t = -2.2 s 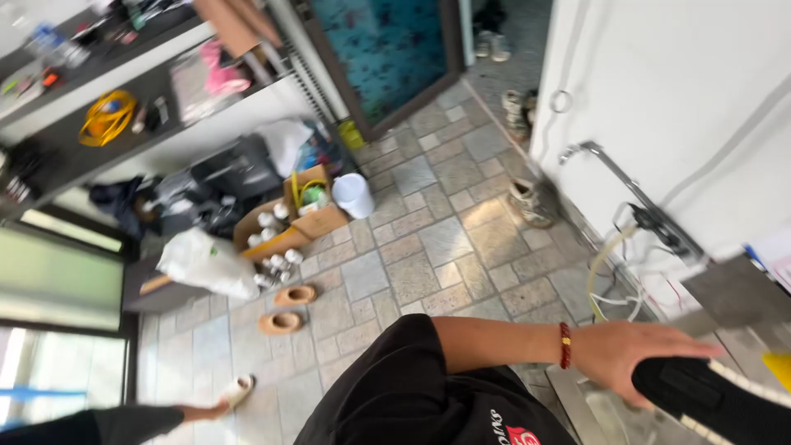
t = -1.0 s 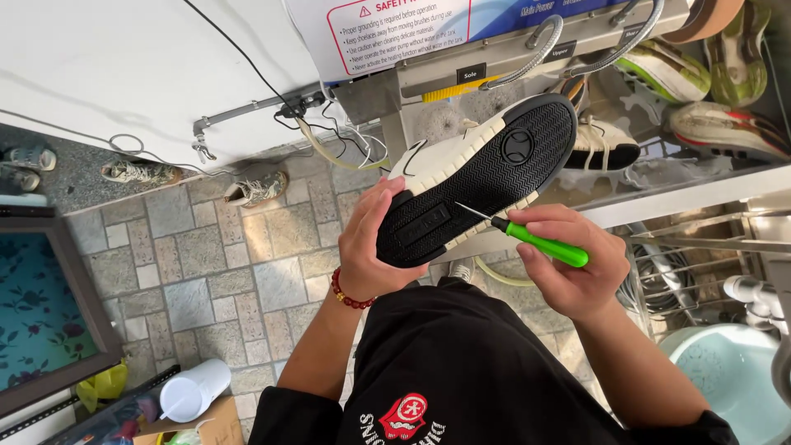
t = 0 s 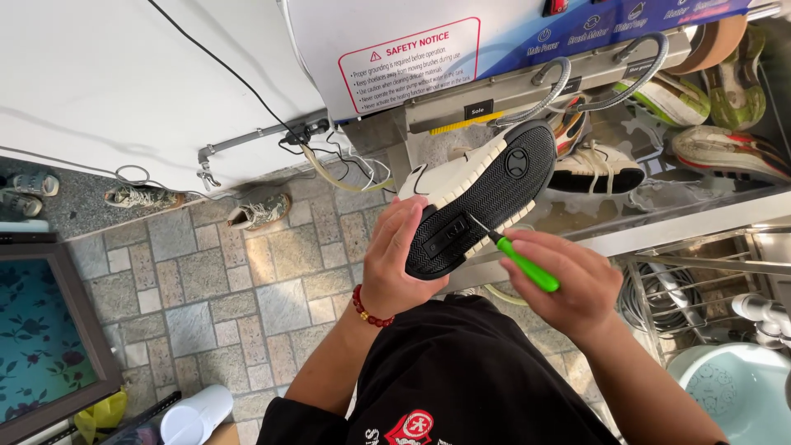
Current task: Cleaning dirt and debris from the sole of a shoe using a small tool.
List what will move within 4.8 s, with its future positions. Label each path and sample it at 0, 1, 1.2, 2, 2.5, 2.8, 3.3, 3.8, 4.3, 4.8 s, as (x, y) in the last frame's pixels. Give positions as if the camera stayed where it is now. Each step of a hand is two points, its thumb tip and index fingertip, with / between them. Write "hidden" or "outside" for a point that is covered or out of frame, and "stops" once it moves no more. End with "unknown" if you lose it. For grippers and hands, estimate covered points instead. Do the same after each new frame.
white sneaker with black sole: (478, 198) (486, 207) (482, 206) (462, 206) (487, 203) (484, 208) (461, 199) (471, 196) stops
small green-handled screwdriver: (515, 256) (535, 206) (524, 238) (520, 184) (544, 245) (536, 252) (522, 235) (528, 239) (529, 250) (515, 267)
left hand: (448, 256)/(417, 204) (454, 263)/(422, 203) (453, 265)/(420, 207) (435, 263)/(413, 213) (440, 275)/(395, 217) (441, 278)/(400, 222) (437, 258)/(430, 214) (438, 260)/(407, 213) (441, 274)/(399, 228) (443, 267)/(405, 222)
right hand: (503, 256)/(516, 239) (536, 211)/(532, 197) (514, 238)/(526, 222) (495, 195)/(507, 184) (542, 247)/(549, 235) (528, 256)/(538, 243) (508, 235)/(519, 224) (522, 243)/(531, 227) (522, 254)/(535, 234) (499, 275)/(520, 252)

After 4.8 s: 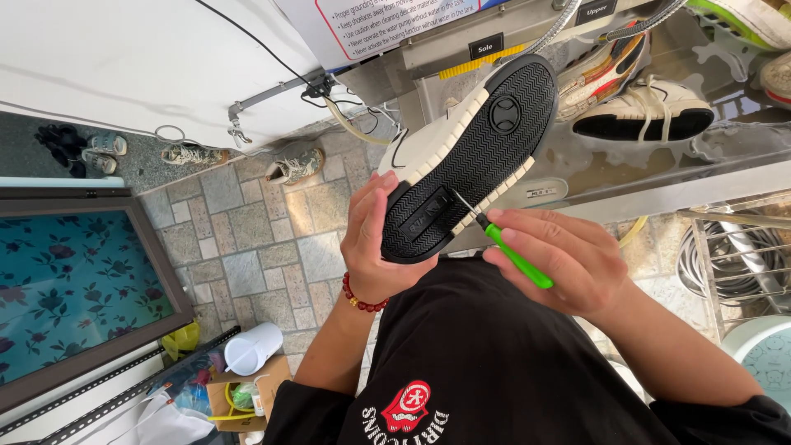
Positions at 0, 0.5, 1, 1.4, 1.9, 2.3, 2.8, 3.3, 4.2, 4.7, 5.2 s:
white sneaker with black sole: (467, 158) (470, 165) (467, 159) (480, 157) (470, 157) (464, 156) (469, 148) (464, 152) (463, 147) (446, 156) (501, 156)
small green-handled screwdriver: (503, 241) (519, 205) (542, 223) (540, 243) (522, 245) (516, 212) (533, 213) (519, 216) (524, 221) (557, 213) (558, 256)
left hand: (437, 236)/(378, 190) (439, 238)/(399, 191) (431, 234)/(364, 186) (436, 241)/(367, 191) (436, 238)/(384, 199) (436, 231)/(399, 192) (435, 230)/(369, 188) (435, 229)/(393, 189) (439, 218)/(399, 182) (425, 226)/(356, 184) (448, 240)/(371, 197)
right hand: (488, 248)/(507, 225) (510, 222)/(511, 203) (531, 227)/(547, 207) (524, 245)/(553, 227) (502, 256)/(528, 232) (505, 228)/(508, 205) (524, 215)/(545, 197) (508, 227)/(532, 212) (514, 230)/(519, 216) (538, 214)/(564, 189) (545, 258)/(579, 246)

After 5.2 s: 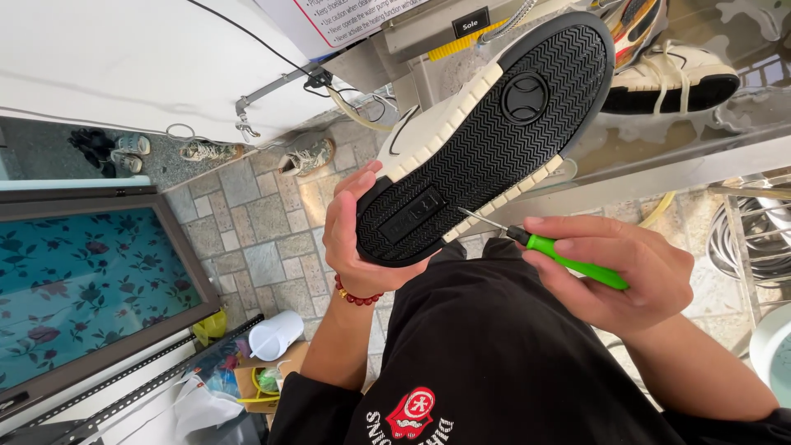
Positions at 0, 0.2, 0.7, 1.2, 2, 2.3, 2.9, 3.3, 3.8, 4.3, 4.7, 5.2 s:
white sneaker with black sole: (482, 142) (480, 140) (477, 146) (451, 140) (474, 152) (468, 148) (463, 156) (452, 154) (496, 95) (448, 200) (436, 197) (418, 207)
small green-handled screwdriver: (544, 247) (544, 247) (512, 231) (523, 181) (537, 257) (519, 257) (521, 218) (567, 130) (558, 64) outside (601, 205) (513, 213)
left hand: (434, 231)/(341, 193) (435, 237)/(352, 196) (437, 228)/(376, 185) (428, 220)/(388, 192) (431, 252)/(358, 218) (431, 247)/(363, 212) (431, 237)/(395, 201) (423, 227)/(363, 187) (428, 224)/(391, 157) (414, 260)/(356, 201) (416, 241)/(380, 185) (404, 244)/(380, 179)
right hand: (532, 248)/(564, 237) (529, 247)/(564, 238) (531, 249)/(533, 241) (513, 183)/(521, 174) (522, 254)/(561, 251) (505, 264)/(543, 260) (519, 236)/(517, 222) (549, 133)/(560, 122) outside (528, 16)/outside (605, 211)/(610, 200) (537, 203)/(516, 204)

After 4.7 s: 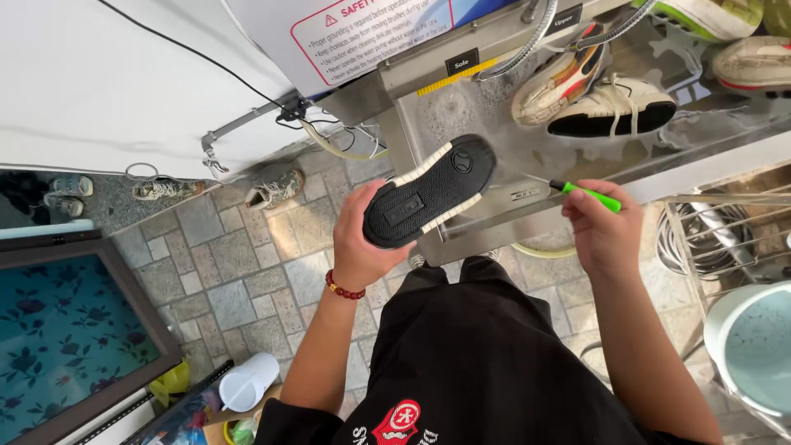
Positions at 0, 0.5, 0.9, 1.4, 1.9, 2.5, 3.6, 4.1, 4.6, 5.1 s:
white sneaker with black sole: (429, 192) (410, 207) (404, 203) (408, 199) (411, 198) (417, 199) stops
small green-handled screwdriver: (573, 190) (496, 208) (452, 224) (428, 226) (425, 226) (429, 232) (434, 241) (434, 231) (436, 214) (451, 233)
left hand: (413, 236)/(378, 183) (399, 244)/(373, 183) (396, 243)/(366, 190) (397, 247)/(372, 188) (401, 247)/(375, 187) (406, 248)/(382, 188) (401, 254)/(375, 198) stops
right hand: (577, 195)/(580, 185) (517, 196)/(497, 200) (445, 224)/(448, 218) (421, 232)/(424, 218) (422, 235)/(418, 219) (423, 239)/(421, 223) (424, 243)/(427, 226) (432, 240)/(429, 224) (430, 223)/(426, 211) (444, 235)/(448, 218)

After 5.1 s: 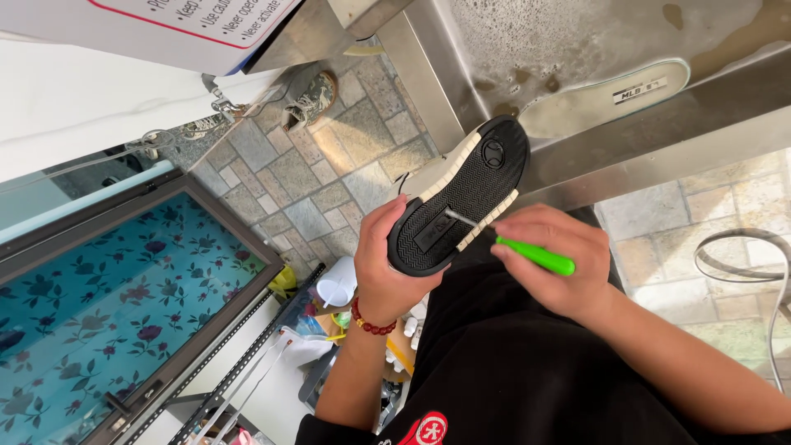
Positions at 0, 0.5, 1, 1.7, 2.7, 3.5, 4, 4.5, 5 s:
white sneaker with black sole: (459, 194) (491, 199) (507, 198) (499, 199) (493, 191) (539, 192) (541, 194) (513, 201) (505, 204)
small green-handled screwdriver: (510, 244) (494, 292) (503, 306) (515, 302) (535, 280) (625, 305) (643, 299) (625, 306) (637, 250)
left hand: (445, 255)/(402, 203) (452, 280)/(398, 221) (458, 288)/(407, 224) (460, 278)/(418, 225) (473, 266)/(423, 206) (462, 289)/(407, 213) (453, 292)/(390, 219) (455, 301)/(401, 237) (461, 295)/(404, 240)
right hand: (501, 242)/(504, 225) (479, 293)/(479, 273) (483, 308)/(485, 281) (497, 305)/(498, 276) (515, 268)/(528, 255) (600, 301)/(628, 281) (620, 288)/(652, 270) (604, 293)/(623, 278) (597, 254)/(600, 248)

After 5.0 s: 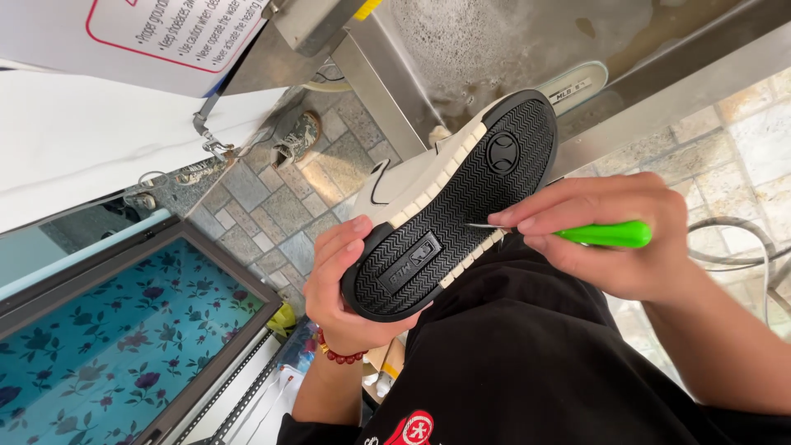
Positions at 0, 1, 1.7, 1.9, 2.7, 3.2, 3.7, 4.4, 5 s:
small green-handled screwdriver: (559, 231) (551, 256) (551, 265) (548, 248) (558, 258) (561, 252) (556, 252) (538, 230) (541, 160)
left hand: (423, 292)/(359, 241) (424, 283)/(345, 236) (429, 290)/(368, 266) (438, 287)/(372, 248) (441, 302)/(370, 270) (440, 293)/(373, 264) (438, 291)/(382, 263) (426, 285)/(384, 254) (433, 287)/(390, 253)
right hand: (529, 239)/(526, 232) (518, 259)/(542, 243) (515, 266)/(531, 246) (513, 247)/(529, 227) (536, 256)/(550, 237) (535, 251)/(542, 237) (534, 251)/(535, 238) (534, 246)/(523, 232) (529, 165)/(521, 168)

